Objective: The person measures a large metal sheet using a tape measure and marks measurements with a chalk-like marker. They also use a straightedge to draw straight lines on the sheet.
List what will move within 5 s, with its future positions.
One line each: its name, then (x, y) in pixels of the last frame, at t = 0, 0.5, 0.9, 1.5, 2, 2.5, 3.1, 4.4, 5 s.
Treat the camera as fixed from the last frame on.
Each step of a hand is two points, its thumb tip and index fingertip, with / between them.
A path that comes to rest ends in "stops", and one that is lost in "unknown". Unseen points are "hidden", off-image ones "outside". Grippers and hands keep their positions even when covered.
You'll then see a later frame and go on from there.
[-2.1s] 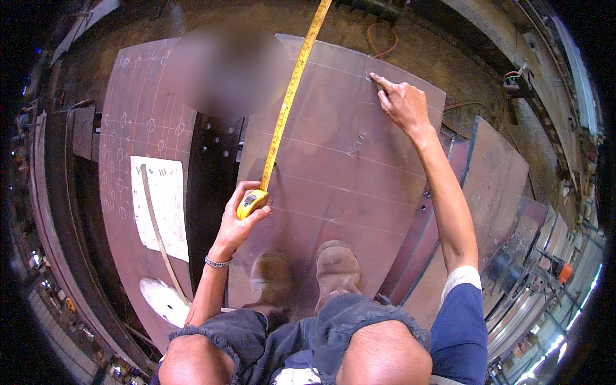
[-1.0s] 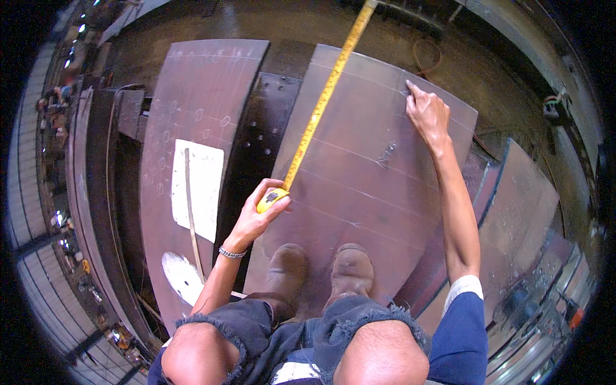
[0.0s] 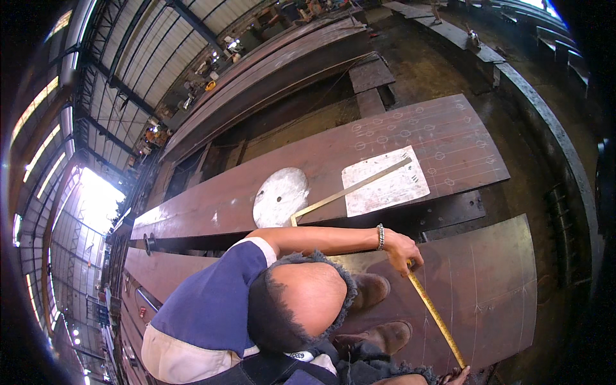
yellow tape measure: (409, 264) (401, 264) (417, 250) (417, 225) stops
white chalk stick: hidden hidden outside outside outside outside (449, 358) (437, 317) (437, 316)
left hand: (404, 278)/(408, 272) (398, 272)/(410, 267) (415, 263)/(417, 254) (415, 238)/(414, 226) stops
right hand: (472, 368)/(462, 370) outside (409, 379)/(401, 384) (418, 379)/outside (419, 379)/(411, 384) (423, 384)/outside (452, 352)/(446, 352) (438, 311)/(431, 315) (436, 310)/(430, 315)

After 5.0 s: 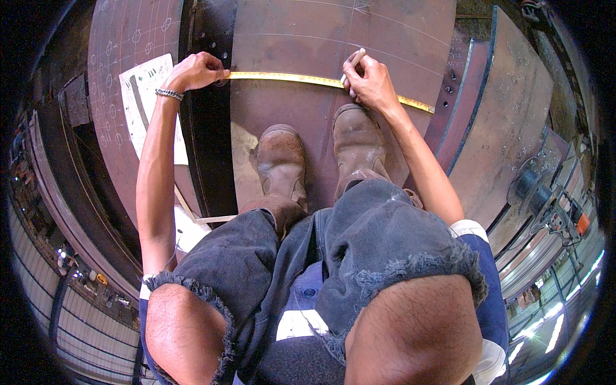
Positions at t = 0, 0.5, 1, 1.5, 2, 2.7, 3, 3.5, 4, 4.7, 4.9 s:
white chalk stick: (353, 64) (359, 53) (357, 65) (356, 65) (358, 62) (443, 87) (446, 90) (447, 92) (445, 92) (456, 98) (474, 97)
left hand: (228, 73)/(217, 74) (228, 73)/(216, 73) (228, 74)/(216, 73) (229, 74)/(217, 73) (229, 74)/(217, 74) (228, 80)/(218, 84) (227, 80)/(218, 84) (228, 79)/(218, 82) (227, 74)/(215, 76) (222, 71)/(213, 74) (219, 64)/(213, 64)
right hand: (344, 63)/(347, 72) (351, 50)/(356, 51) (349, 61)/(349, 69) (347, 63)/(348, 71) (353, 56)/(356, 58) (438, 79)/(435, 76) (441, 84)/(437, 83) (441, 88)/(437, 89) (440, 88)/(436, 89) (455, 91)/(453, 86) (472, 88)/(471, 84)

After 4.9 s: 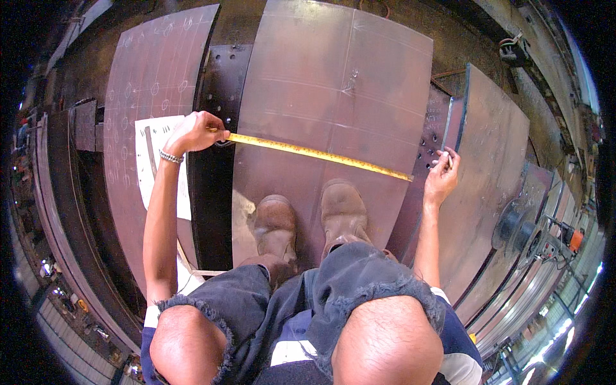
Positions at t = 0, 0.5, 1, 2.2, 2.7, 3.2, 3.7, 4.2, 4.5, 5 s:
yellow tape measure: (215, 132) (211, 144) (210, 48) (242, 20) stops
white chalk stick: (447, 160) (369, 67) (495, 145) (440, 74) (440, 71) (439, 71) (439, 71) (439, 72) (439, 70) (421, 40)
left hand: (227, 134)/(221, 133) (225, 146)/(219, 146) (224, 51)/(213, 57) (255, 25)/(244, 29) stops
right hand: (445, 152)/(444, 148) (355, 84)/(365, 73) (487, 139)/(491, 139) (430, 67)/(438, 70) (430, 64)/(438, 65) (429, 65)/(438, 66) (429, 64)/(437, 65) (429, 64)/(438, 65) (429, 64)/(438, 65) (421, 40)/(421, 41)

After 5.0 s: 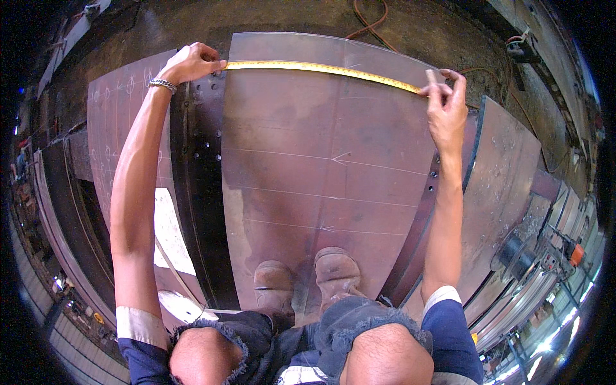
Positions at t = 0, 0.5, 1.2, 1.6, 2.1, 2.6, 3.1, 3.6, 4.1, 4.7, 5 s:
white chalk stick: (433, 81) (381, 46) (359, 47) (358, 46) (358, 45) (368, 42) (359, 47) (357, 47) (355, 42) (408, 61) (415, 82)
right hand: (433, 82)/(432, 81) (370, 45)/(368, 40) (349, 47)/(355, 54) (348, 47)/(356, 54) (347, 46)/(357, 51) (361, 36)/(361, 47) (351, 45)/(356, 52) (350, 44)/(357, 51) (348, 36)/(355, 41) (402, 53)/(401, 62) (411, 75)/(406, 81)

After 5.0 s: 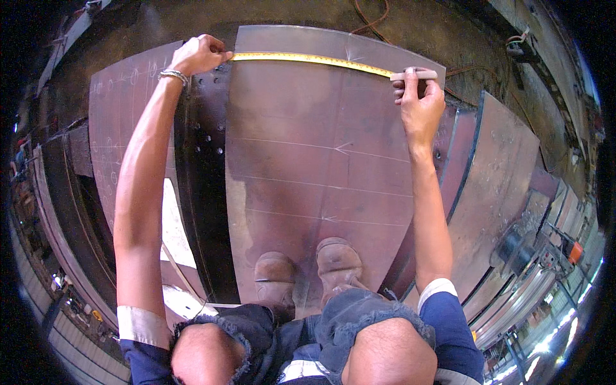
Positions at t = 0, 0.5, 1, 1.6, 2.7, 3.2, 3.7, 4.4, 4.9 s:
yellow tape measure: (218, 52) (210, 135) (235, 201) (250, 221) stops
white chalk stick: (414, 75) (455, 95) (452, 152) (449, 169) (429, 186) (434, 176) (437, 176) (431, 185) (454, 185)
L-shaped steel square: (167, 248) (167, 248) (167, 248) (167, 248) (167, 248) (167, 248) (166, 248) (116, 245) (305, 114)
left hand: (231, 54)/(218, 49) (220, 114)/(216, 108) (264, 190)/(229, 176) (179, 248)/(161, 243) (229, 325)/(222, 326) (231, 316)/(226, 317) (195, 281)/(186, 280) (139, 287)/(137, 276) (307, 143)/(292, 136)
right hand: (410, 68)/(405, 75) (457, 87)/(444, 89) (455, 145)/(441, 140) (459, 165)/(446, 165) (434, 178)/(423, 181) (435, 169)/(426, 170) (439, 168)/(431, 168) (437, 179)/(425, 181) (462, 178)/(448, 180)

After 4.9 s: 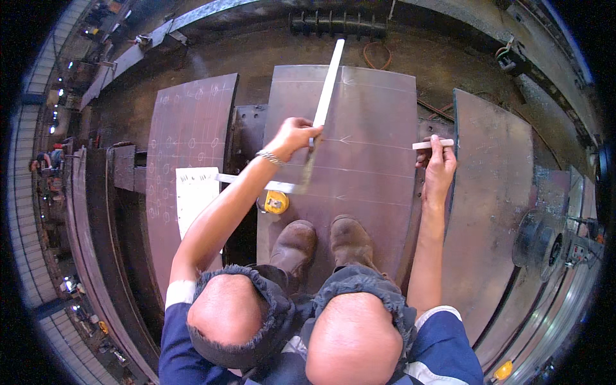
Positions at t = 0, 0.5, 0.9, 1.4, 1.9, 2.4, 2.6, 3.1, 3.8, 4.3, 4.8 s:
yellow tape measure: (276, 202) (276, 202) (276, 202) (276, 202) (282, 199) (284, 197) (282, 180) (294, 98) (292, 106) stops
white chalk stick: (433, 144) (496, 196) (395, 209) (339, 214) (338, 214) (335, 215) (337, 215) (336, 219) stops
L-shaped steel square: (321, 114) (348, 141) (343, 147) (346, 148) (343, 148) (340, 151) (342, 151) (343, 140) (347, 139) (347, 141) (347, 151)
left hand: (323, 129)/(314, 132) (350, 163)/(339, 166) (338, 118)/(332, 113) (306, 154)/(291, 142) (292, 211)/(274, 184) (288, 208)/(278, 182) (288, 190)/(274, 164) (299, 108)/(292, 87) (348, 102)/(337, 92) (348, 100)/(338, 93) (349, 96)/(338, 90)
right hand: (437, 136)/(428, 142) (490, 179)/(484, 186) (396, 212)/(397, 201) (326, 209)/(340, 211) (328, 209)/(340, 211) (326, 209)/(337, 211) (327, 210)/(338, 212) (331, 212)/(342, 213) stops

